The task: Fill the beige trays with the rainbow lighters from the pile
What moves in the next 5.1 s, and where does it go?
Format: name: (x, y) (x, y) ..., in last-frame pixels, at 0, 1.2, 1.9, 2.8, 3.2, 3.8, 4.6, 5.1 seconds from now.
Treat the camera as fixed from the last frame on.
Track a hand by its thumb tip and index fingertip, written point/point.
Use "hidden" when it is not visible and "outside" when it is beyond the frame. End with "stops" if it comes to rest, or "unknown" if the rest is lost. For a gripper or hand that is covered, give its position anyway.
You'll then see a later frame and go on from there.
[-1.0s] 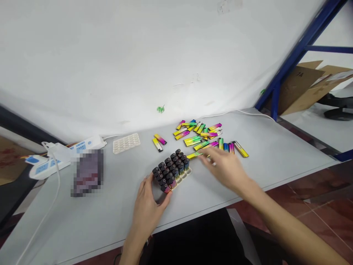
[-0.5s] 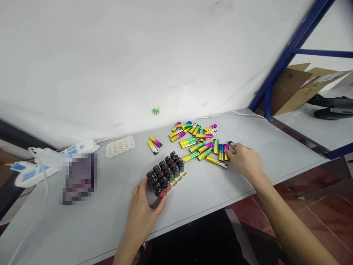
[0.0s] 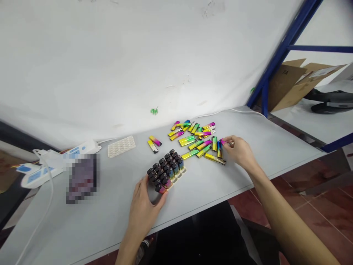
pink-yellow lighter: (224, 144) hidden (192, 153) (173, 176) stops
pink-yellow lighter: (204, 145) (204, 145) (204, 145) (204, 145) (204, 145) (204, 141) (190, 142) (195, 145)

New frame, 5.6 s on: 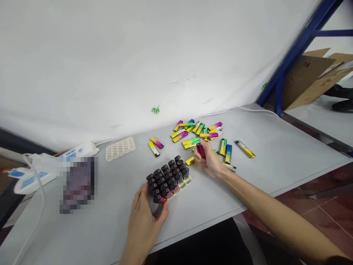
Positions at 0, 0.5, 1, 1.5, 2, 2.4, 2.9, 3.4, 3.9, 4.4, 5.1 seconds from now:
pink-yellow lighter: (201, 151) (195, 151) (191, 174) (183, 182) stops
pink-yellow lighter: (209, 135) (209, 135) (209, 135) (209, 135) (210, 135) (210, 133) (205, 142) (212, 143) (211, 143) (200, 151) (189, 176)
right hand: (198, 140)/(202, 157) (195, 144)/(191, 155) (193, 180)/(192, 170) (187, 189)/(180, 185) (210, 138)/(209, 132) (211, 131)/(211, 132) (203, 137)/(205, 147) (209, 132)/(215, 149) (208, 134)/(215, 150) (195, 152)/(198, 154) (189, 183)/(195, 174)

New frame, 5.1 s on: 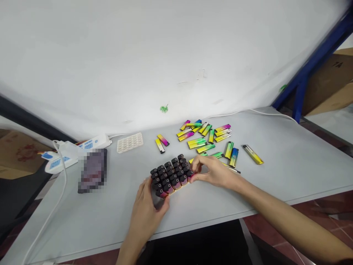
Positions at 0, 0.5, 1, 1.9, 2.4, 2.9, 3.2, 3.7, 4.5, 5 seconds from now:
beige tray of pink lighters: (172, 179) (173, 178) (148, 185) (131, 143) stops
beige slotted tray: (130, 143) (130, 143) (129, 144) (183, 176) (178, 178) (177, 175) (177, 174) (185, 174) (189, 176) (189, 176)
green-yellow lighter: (196, 158) (196, 158) (196, 158) (196, 158) (196, 158) (198, 152) (204, 144) (207, 143) (205, 145) (211, 152)
left hand: (164, 194)/(153, 177) (167, 193)/(154, 175) (140, 200)/(130, 179) (130, 152)/(120, 142) (149, 167)/(143, 152) (177, 179)/(174, 165) (173, 191)/(171, 167) (174, 186)/(175, 162) (178, 191)/(177, 166) (180, 194)/(178, 168)
right hand: (189, 181)/(196, 173) (185, 150)/(192, 151) (141, 146)/(143, 144) (203, 185)/(199, 185) (204, 161)/(204, 161) (195, 157)/(198, 153) (200, 146)/(201, 143) (203, 141)/(203, 143) (199, 147)/(200, 146) (207, 142)/(212, 161)

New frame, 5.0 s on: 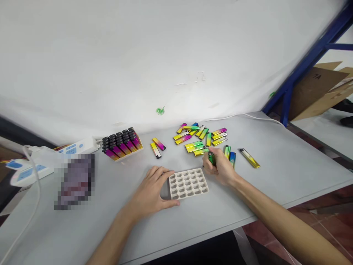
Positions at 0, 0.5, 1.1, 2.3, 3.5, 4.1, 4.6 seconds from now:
green-yellow lighter: (211, 158) (214, 156) (196, 156) (171, 172) (167, 175) stops
green-yellow lighter: (211, 164) (211, 164) (211, 164) (211, 164) (214, 151) (206, 158) (206, 159)
left hand: (179, 204)/(176, 175) (180, 207)/(177, 174) (180, 203)/(177, 176) (181, 205)/(173, 178) (177, 205)/(167, 178) (177, 203)/(167, 176) (175, 196)/(168, 179)
right hand: (207, 146)/(213, 167) (212, 143)/(214, 164) (192, 159)/(188, 159) (174, 176)/(164, 169) (214, 145)/(211, 145) (202, 149)/(208, 169) (204, 147)/(208, 169)

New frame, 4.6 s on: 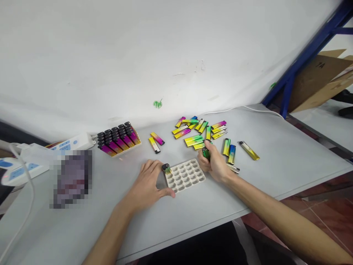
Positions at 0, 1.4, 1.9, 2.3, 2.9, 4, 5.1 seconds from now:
beige slotted tray: (185, 175) (184, 178) (176, 181) (176, 180) (177, 181) stops
green-yellow lighter: (206, 152) (162, 172) stops
green-yellow lighter: (199, 146) hidden (200, 146) (207, 142) (209, 149) (208, 151) (171, 169)
left hand: (174, 190)/(167, 173) (173, 172)/(169, 172) (165, 175)/(161, 177) (169, 175)/(166, 176) (168, 175)/(166, 177) (169, 176)/(168, 175) (171, 195)/(164, 176)
right hand: (203, 140)/(208, 162) (184, 155)/(184, 154) (208, 148)/(207, 145) (202, 141)/(203, 145) (209, 137)/(210, 158) (209, 140)/(210, 160) (196, 150)/(197, 149)

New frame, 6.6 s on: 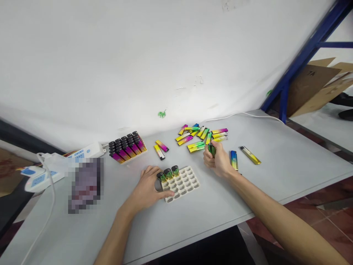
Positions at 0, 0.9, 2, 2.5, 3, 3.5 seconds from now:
green-yellow lighter: (212, 149) (201, 154) (186, 170) stops
right hand: (209, 140)/(213, 155) (202, 146)/(198, 155) (204, 151)/(202, 146) (205, 153)/(204, 144) (208, 151)/(207, 147) (202, 146)/(205, 147)

